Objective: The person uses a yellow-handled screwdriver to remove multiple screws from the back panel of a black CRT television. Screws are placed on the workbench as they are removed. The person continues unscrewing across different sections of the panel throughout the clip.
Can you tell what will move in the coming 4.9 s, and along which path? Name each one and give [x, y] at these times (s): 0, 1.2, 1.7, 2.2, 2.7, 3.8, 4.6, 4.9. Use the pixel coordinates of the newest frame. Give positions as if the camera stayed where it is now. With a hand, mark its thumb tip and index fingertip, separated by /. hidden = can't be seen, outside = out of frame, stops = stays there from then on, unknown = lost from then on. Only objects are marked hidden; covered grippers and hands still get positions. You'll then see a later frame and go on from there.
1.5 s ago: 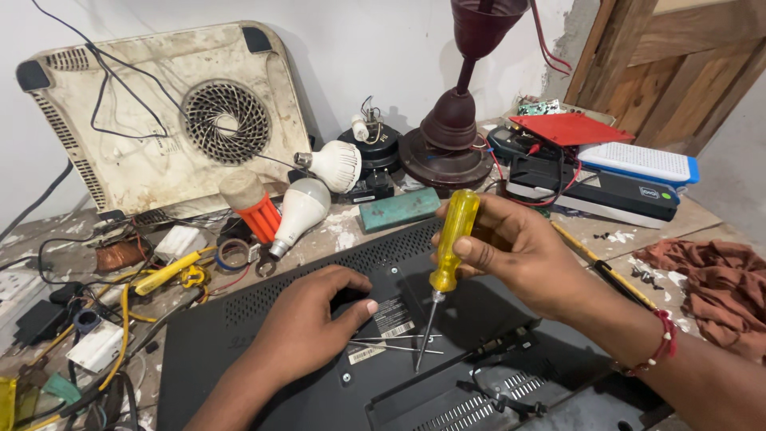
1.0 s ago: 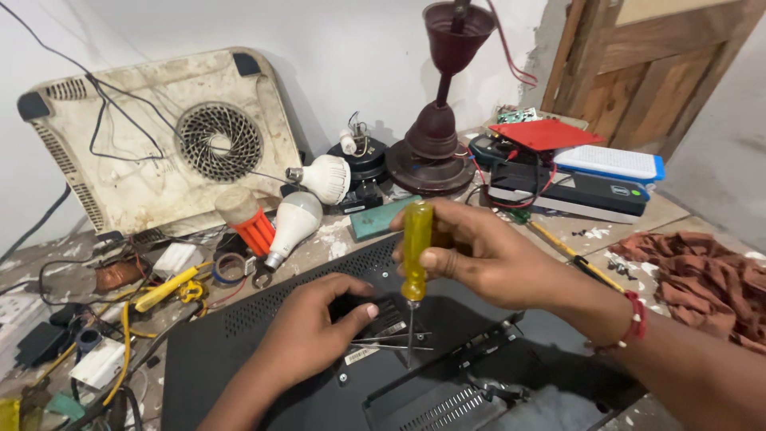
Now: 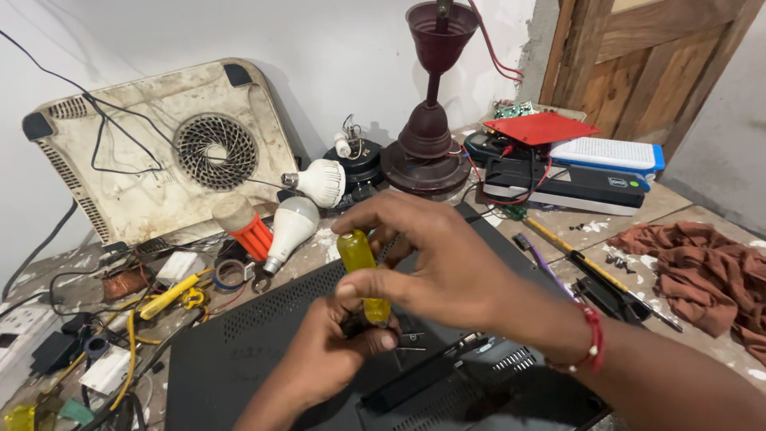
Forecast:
yellow-handled screwdriver: [376, 306] [370, 295] [368, 301] [371, 299] [381, 299] [390, 298] [386, 288] [385, 290]
left hand: [391, 343]/[392, 321] [358, 309]/[355, 303] [360, 313]/[359, 288] [355, 297]/[356, 292] [327, 280]/[325, 283] [335, 285]/[332, 289] stops
right hand: [346, 288]/[340, 231] [347, 265]/[331, 229] [341, 266]/[337, 218] [346, 262]/[343, 231] [347, 267]/[357, 226] [360, 247]/[360, 229] [359, 241]/[344, 221] [376, 236]/[344, 219]

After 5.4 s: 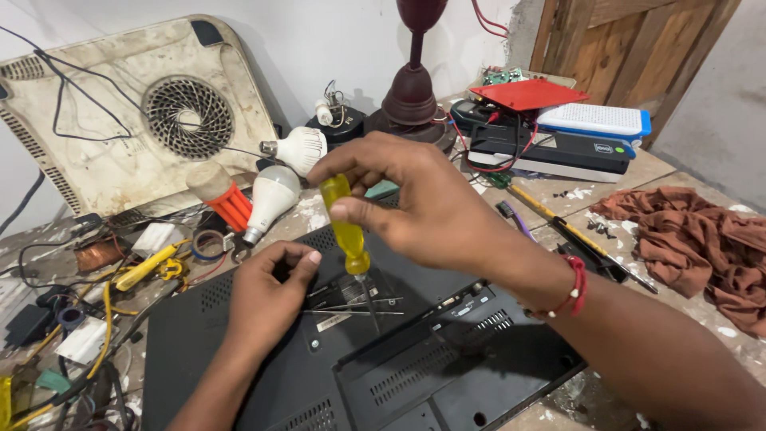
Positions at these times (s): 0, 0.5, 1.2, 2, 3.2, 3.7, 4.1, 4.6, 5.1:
left hand: [315, 258]/[313, 260] [316, 258]/[315, 261] [316, 260]/[314, 262] [316, 259]/[314, 263] [316, 261]/[314, 263] [304, 261]/[297, 254] [296, 264]/[280, 254] stops
right hand: [330, 211]/[309, 176] [333, 224]/[326, 191] [339, 208]/[306, 170] [331, 232]/[314, 177] [322, 229]/[305, 185] [332, 213]/[315, 179] [342, 218]/[306, 180] [331, 217]/[323, 185] [338, 213]/[328, 186]

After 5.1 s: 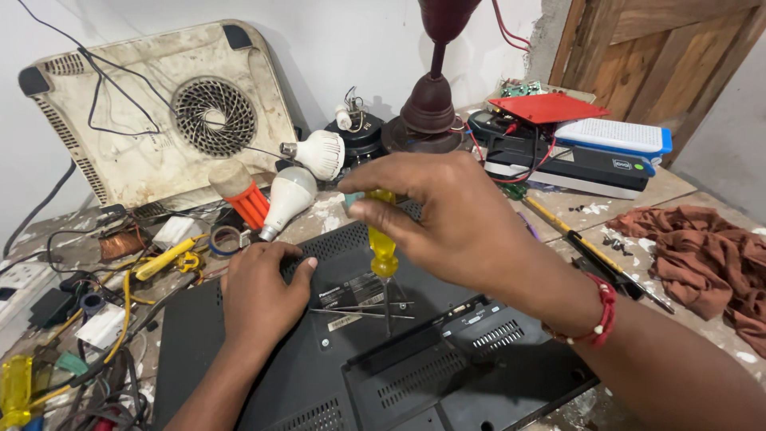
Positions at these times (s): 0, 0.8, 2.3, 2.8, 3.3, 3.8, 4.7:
right hand: [357, 214]/[349, 187] [364, 209]/[331, 190] [355, 205]/[339, 184] [359, 213]/[339, 190] [355, 217]/[338, 199] [341, 224]/[333, 194] [359, 220]/[336, 186]

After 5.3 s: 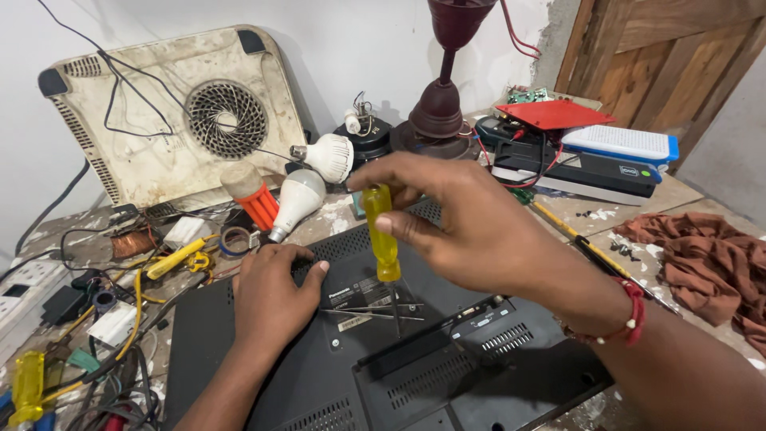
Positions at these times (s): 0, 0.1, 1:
right hand: [374, 226]/[350, 185] [377, 222]/[353, 176] [358, 234]/[359, 190]

